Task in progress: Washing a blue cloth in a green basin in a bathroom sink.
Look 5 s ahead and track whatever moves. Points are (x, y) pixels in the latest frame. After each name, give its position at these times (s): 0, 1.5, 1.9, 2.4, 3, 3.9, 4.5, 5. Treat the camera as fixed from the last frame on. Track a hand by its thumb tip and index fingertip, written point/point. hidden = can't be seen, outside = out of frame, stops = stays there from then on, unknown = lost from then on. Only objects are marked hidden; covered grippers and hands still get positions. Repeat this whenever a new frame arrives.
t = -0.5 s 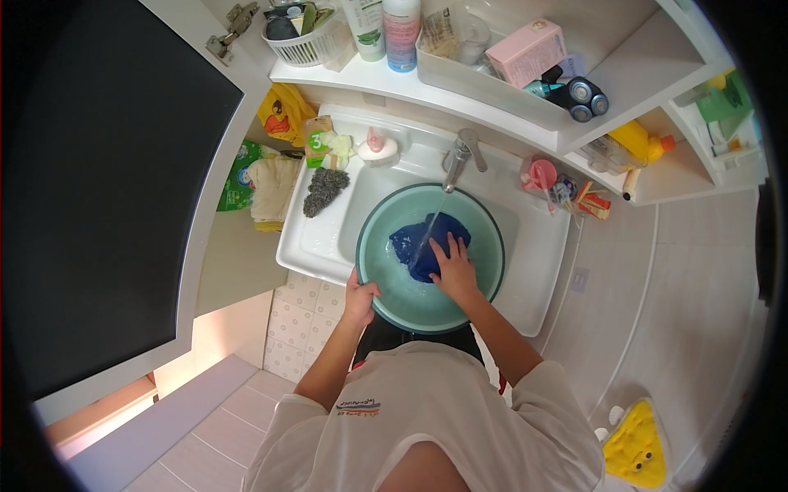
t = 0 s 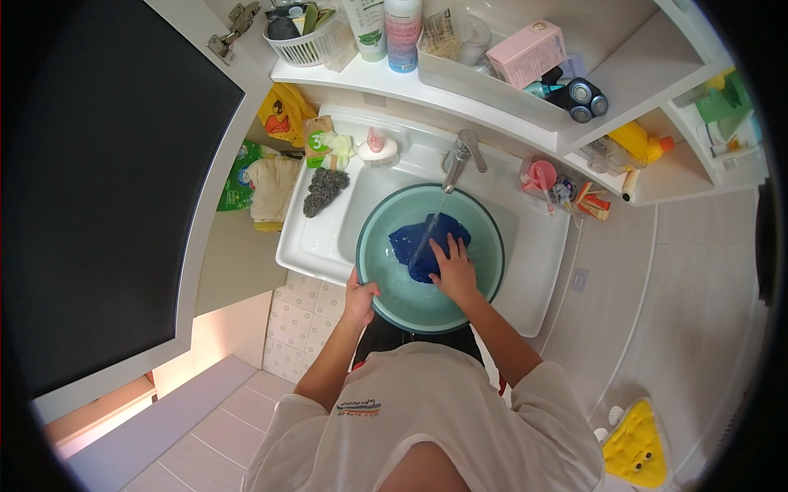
green plastic basin: (430, 258) (429, 257) (428, 258) (428, 257) (428, 258) (423, 256) (382, 284) (370, 303)
blue cloth: (430, 246) (427, 248) (427, 248) (427, 248) (427, 248) (418, 249) (374, 278) (368, 294)
left hand: (379, 290)/(374, 257) (380, 291)/(374, 259) (380, 291)/(373, 259) (380, 291)/(373, 260) (380, 291)/(373, 259) (379, 293)/(370, 262) (339, 329)/(326, 297) (343, 352)/(323, 326)
right hand: (435, 275)/(433, 239) (467, 149)/(473, 136) (467, 149)/(472, 137) (467, 149)/(472, 137) (466, 155)/(471, 139) (414, 270)/(414, 232) (391, 288)/(383, 257) (413, 247)/(406, 227)

